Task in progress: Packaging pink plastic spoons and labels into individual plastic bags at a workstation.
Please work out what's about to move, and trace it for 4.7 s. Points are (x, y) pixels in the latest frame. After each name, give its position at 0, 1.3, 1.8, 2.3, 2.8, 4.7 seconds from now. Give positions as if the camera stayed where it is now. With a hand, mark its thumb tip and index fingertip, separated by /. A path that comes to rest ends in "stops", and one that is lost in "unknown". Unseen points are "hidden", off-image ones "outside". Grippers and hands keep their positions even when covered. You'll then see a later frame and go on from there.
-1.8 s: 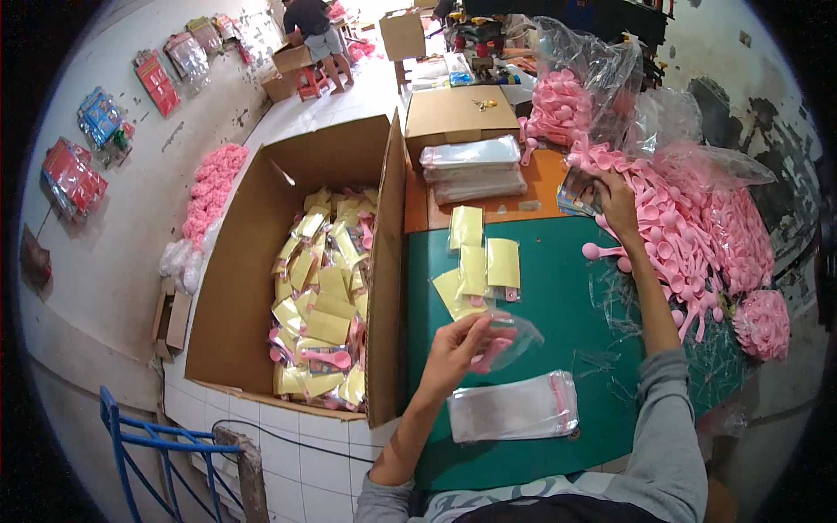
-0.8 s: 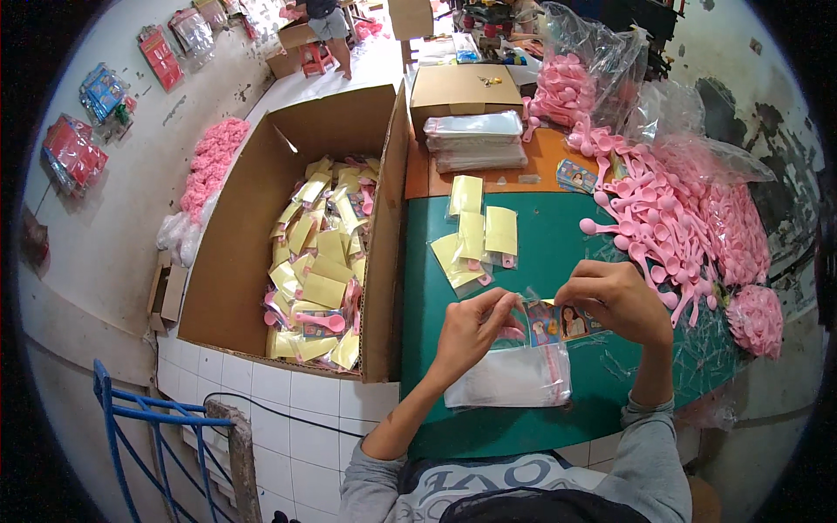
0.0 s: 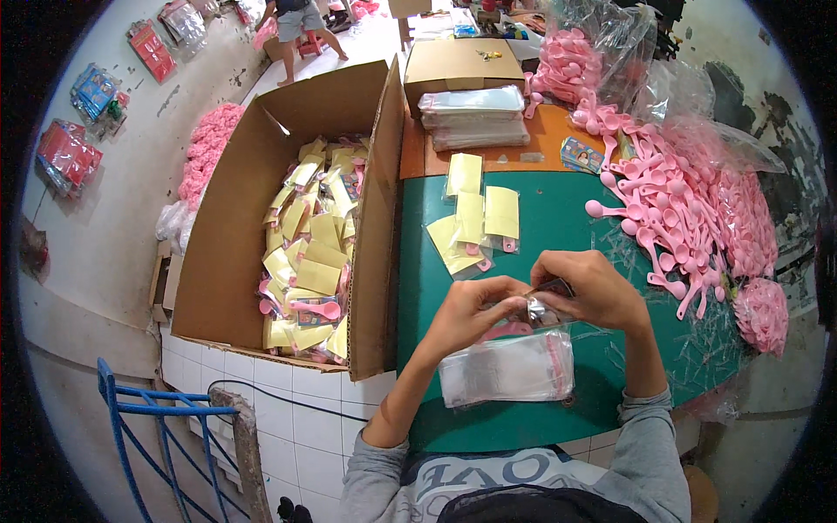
clear plastic bag: (521, 316) (516, 327) (512, 328) (515, 322) (501, 322) (497, 346)
pink plastic spoon: (507, 328) (507, 335) (505, 338) (513, 333) (515, 349) (511, 373)
picture card with yellow back: (547, 301) (520, 318) (522, 323) (523, 314) (500, 313) (496, 334)
left hand: (523, 299)/(523, 294) (482, 333)/(477, 288) (489, 333)/(486, 295) (493, 331)/(486, 292) (477, 375)/(463, 342) (485, 384)/(499, 373)
right hand: (542, 297)/(543, 278) (545, 320)/(551, 316) (549, 321)/(542, 311) (547, 316)/(551, 311) (523, 388)/(513, 362) (689, 289)/(688, 273)

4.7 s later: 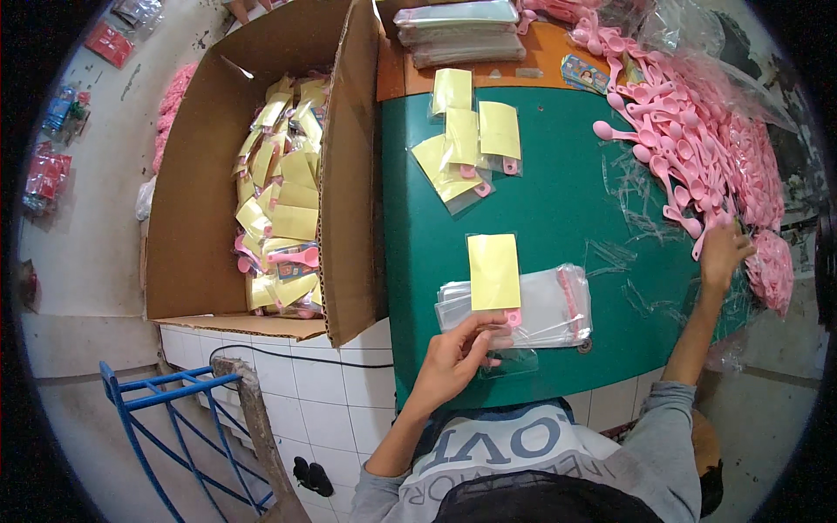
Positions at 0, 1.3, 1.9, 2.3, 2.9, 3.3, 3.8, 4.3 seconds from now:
clear plastic bag: (496, 285) (493, 306) (486, 307) (491, 280) (474, 139) stops
pink plastic spoon: (513, 315) (518, 340) (512, 343) (519, 317) (493, 173) stops
picture card with yellow back: (493, 272) (490, 301) (484, 301) (487, 272) (474, 134) stops
left hand: (485, 331)/(500, 316) (485, 355)/(479, 356) (479, 352)/(471, 342) (480, 326)/(467, 286) (524, 282)/(521, 262) (527, 276)/(524, 263) (527, 266)/(518, 249) (528, 272)/(526, 272)
right hand: (698, 227)/(696, 209) (528, 334)/(528, 338) (523, 334)/(523, 322) (538, 309)/(528, 279) (639, 129)/(633, 118) (618, 232)/(621, 221) (631, 236)/(630, 228) (625, 237)/(627, 228)

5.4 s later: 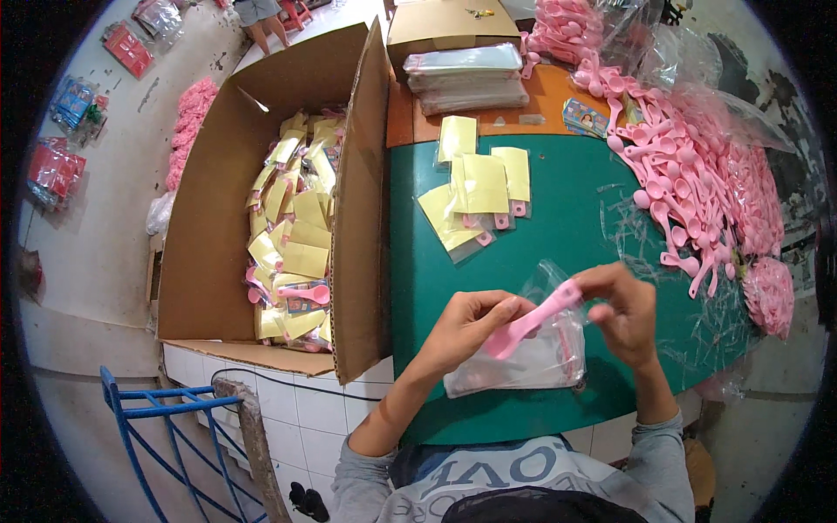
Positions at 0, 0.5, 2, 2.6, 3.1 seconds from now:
clear plastic bag: (521, 320) (504, 306) (490, 251) stops
pink plastic spoon: (531, 319) (488, 321) (473, 258) stops
picture card with yellow back: (586, 118) (583, 121) (554, 201) (558, 204) (550, 227)
left hand: (517, 300)/(531, 305) (478, 275)/(501, 278) (489, 209)/(500, 216) (490, 207)/(503, 213) (495, 215)/(500, 221)
right hand: (583, 301)/(578, 278) (597, 115)/(604, 111) (592, 178)/(578, 158) (587, 187)/(572, 173) (580, 205)/(565, 193)

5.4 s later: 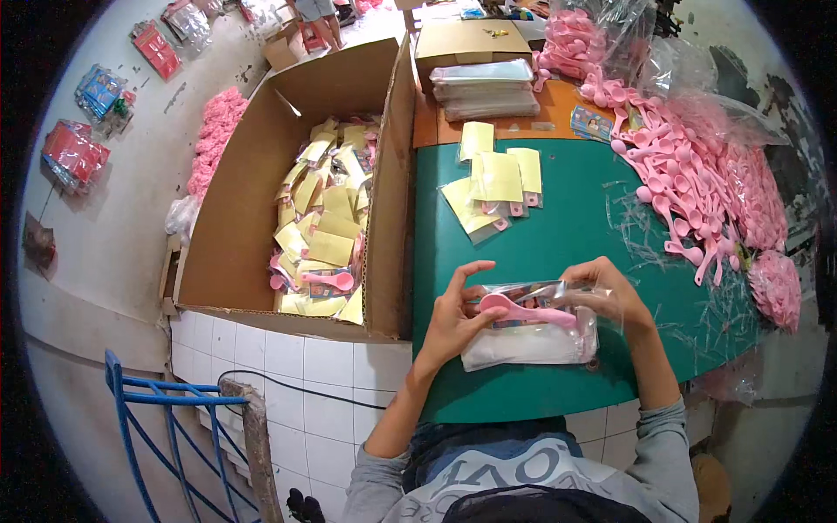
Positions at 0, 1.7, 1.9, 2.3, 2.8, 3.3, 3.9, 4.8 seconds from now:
clear plastic bag: (536, 305) (499, 337) (508, 333) (502, 345) (503, 356) (501, 360) (509, 180) (509, 180)
pink plastic spoon: (526, 312) (515, 361) (524, 360) (517, 370) (520, 392) (518, 395) (517, 208) (517, 208)
picture card with yellow back: (530, 293) (497, 323) (506, 320) (499, 330) (503, 351) (501, 354) (509, 174) (509, 174)
left hand: (500, 304)/(484, 261) (488, 390)/(489, 367) (495, 389)/(503, 375) (483, 412)/(494, 402) (494, 410)/(488, 404) (484, 405)/(480, 388) (523, 256)/(511, 230) (539, 289)/(545, 277)
right hand: (556, 297)/(562, 294) (633, 339)/(637, 323) (733, 239)/(732, 228) (528, 391)/(529, 375) (525, 401)/(533, 394) (525, 389)/(532, 379) (635, 179)/(637, 167) (651, 136)/(643, 119)

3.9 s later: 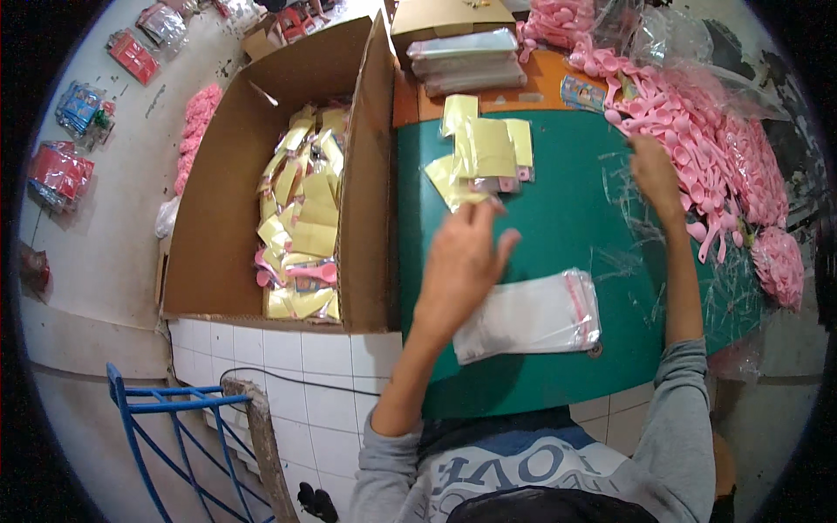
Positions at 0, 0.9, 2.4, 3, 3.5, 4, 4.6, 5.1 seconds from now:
clear plastic bag: hidden (521, 297) (508, 263) (508, 252) (497, 250) (505, 248) (508, 259) (517, 261)
pink plastic spoon: hidden (641, 115) (536, 225) (517, 223) (487, 269) (490, 272) (503, 264) (514, 265)
picture card with yellow back: hidden hidden hidden (568, 89) (579, 89) (583, 89) (561, 231) (565, 237)
left hand: (511, 235)/(496, 207) (531, 269)/(538, 255) (515, 238)/(512, 220) (494, 225)/(512, 232) (470, 217)/(497, 216) (480, 226)/(505, 222) (504, 218)/(520, 218) (516, 228)/(528, 225)
right hand: (629, 146)/(630, 134) (644, 100)/(635, 83) (548, 204)/(549, 199) (529, 188)/(518, 155) (551, 100)/(535, 94) (600, 82)/(602, 81) (592, 196)/(572, 183) (588, 203)/(579, 190)

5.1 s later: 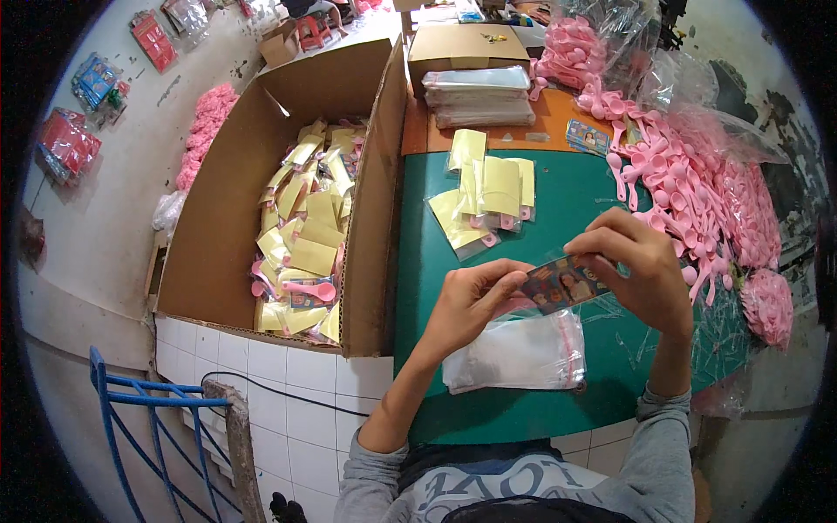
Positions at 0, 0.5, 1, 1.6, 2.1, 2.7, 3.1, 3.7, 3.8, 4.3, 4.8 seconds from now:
clear plastic bag: (517, 301) (517, 315) (523, 316) (502, 337) (500, 342) (496, 356) (505, 355) (495, 357) (494, 357) (487, 357) (495, 364)
pink plastic spoon: (513, 305) (517, 322) (522, 326) (518, 361) (517, 366) (510, 385) (515, 384) (507, 389) (506, 389) (501, 388) (510, 396)
picture card with yellow back: (565, 282) (538, 295) (526, 308) (496, 328) (497, 334) (493, 348) (503, 345) (493, 347) (493, 347) (486, 345) (494, 355)
left hand: (518, 270)/(530, 267) (508, 283)/(494, 234) (476, 325)/(459, 260) (485, 405)/(468, 362) (482, 408)/(463, 365) (480, 399)/(466, 360) (483, 398)/(491, 379) (478, 408)/(492, 397) (477, 409)/(491, 398) (472, 408)/(484, 394) (480, 409)/(474, 398)
right hand: (590, 252)/(583, 241) (546, 294)/(548, 282) (558, 303)/(563, 295) (518, 416)/(516, 401) (503, 423)/(506, 406) (503, 439)/(507, 428) (714, 239)/(713, 228) (513, 398)/(506, 384) (511, 398)/(508, 384) (505, 390)/(510, 379) (523, 400)/(526, 391)

